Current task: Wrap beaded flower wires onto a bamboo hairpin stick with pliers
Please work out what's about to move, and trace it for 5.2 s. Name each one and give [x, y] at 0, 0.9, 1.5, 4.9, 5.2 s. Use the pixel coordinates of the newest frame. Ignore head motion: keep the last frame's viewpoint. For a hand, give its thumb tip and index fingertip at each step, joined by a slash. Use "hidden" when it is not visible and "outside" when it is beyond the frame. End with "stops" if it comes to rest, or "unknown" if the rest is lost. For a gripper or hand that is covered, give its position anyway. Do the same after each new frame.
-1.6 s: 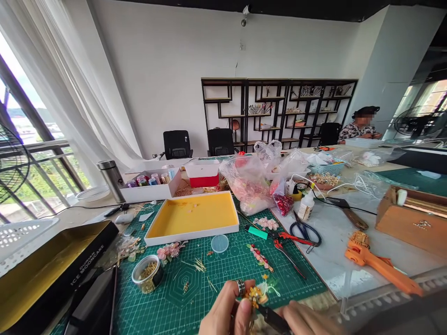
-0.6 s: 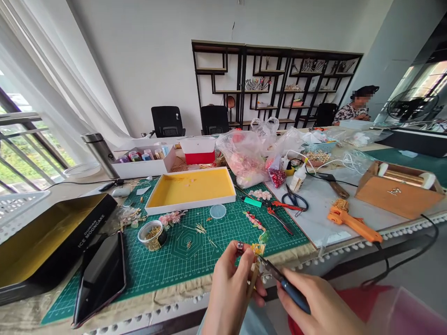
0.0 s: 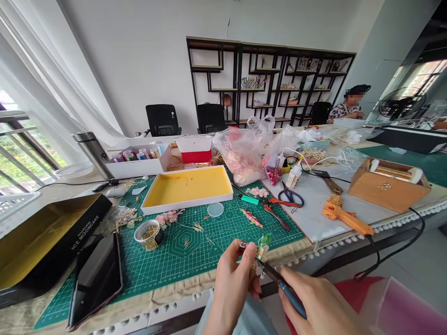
blue-handled pliers: [285, 288] [299, 288] [297, 287] hidden [300, 281]
bamboo hairpin with beaded flowers: [258, 264] [266, 264] [260, 258] [262, 253] [261, 253]
left hand: [255, 240]/[252, 259] [261, 250]/[259, 260] [264, 257]/[258, 255] [259, 249]/[258, 251] [257, 248]/[258, 248]
right hand: [296, 286]/[282, 285] [303, 293]/[293, 297] [293, 293]/[289, 299] unknown

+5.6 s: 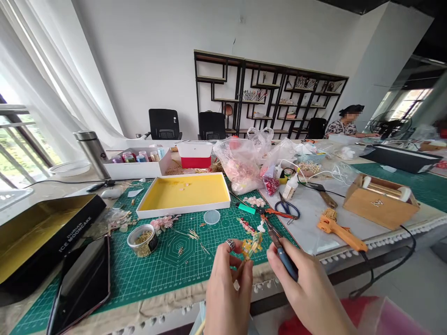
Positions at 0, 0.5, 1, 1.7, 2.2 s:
blue-handled pliers: [281, 251] [260, 236] [263, 234] [275, 235] [317, 250]
bamboo hairpin with beaded flowers: [243, 262] [228, 264] [238, 257] [244, 247] [242, 247]
left hand: [247, 258]/[241, 250] [237, 255]/[236, 253] [241, 245]/[241, 250] [244, 238]/[243, 249] [239, 235]/[241, 245]
right hand: [270, 251]/[274, 264] [248, 234]/[246, 240] [253, 232]/[252, 241] [265, 230]/[261, 232] [303, 248]/[298, 248]

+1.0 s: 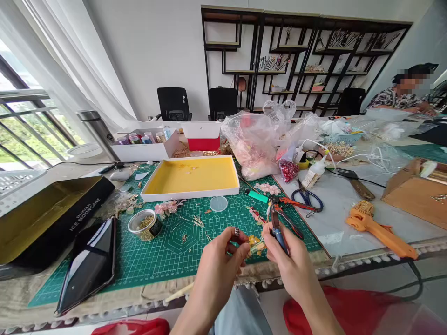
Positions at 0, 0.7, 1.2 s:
blue-handled pliers: [277, 233] [294, 235] [360, 268]
bamboo hairpin with beaded flowers: [244, 255] [252, 244] [250, 244]
left hand: [249, 242]/[249, 247] [252, 234]/[251, 246] [247, 230]/[248, 240]
right hand: [264, 230]/[262, 238] [280, 229]/[274, 229] [336, 262]/[326, 257]

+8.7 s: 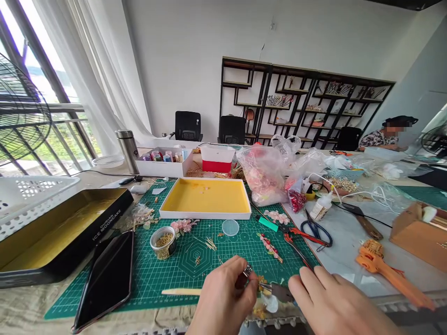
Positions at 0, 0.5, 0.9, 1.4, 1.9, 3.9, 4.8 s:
bamboo hairpin with beaded flowers: [248, 290] [251, 273] [254, 273] [260, 286] [263, 281] [274, 285] [278, 284]
left hand: [250, 277]/[246, 292] [248, 268]/[251, 271] [249, 273]/[250, 268] [256, 276]/[257, 286] [261, 275]/[260, 279] [270, 268]/[267, 286] unknown

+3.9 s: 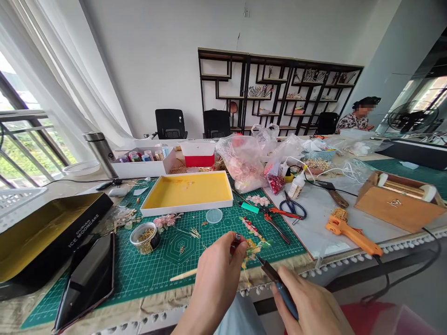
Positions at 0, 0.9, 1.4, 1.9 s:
blue-handled pliers: [279, 284] [282, 277] [282, 274] [282, 273]
right hand: [284, 282]/[277, 285] [287, 280]/[282, 279] [291, 279]/[288, 285] [295, 280]/[289, 285]

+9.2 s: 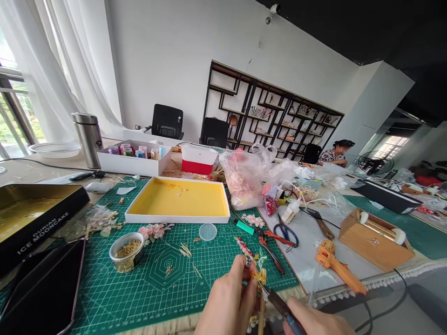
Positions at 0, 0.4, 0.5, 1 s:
bamboo hairpin with beaded flowers: [261, 296] [255, 302] [253, 303] [254, 305]

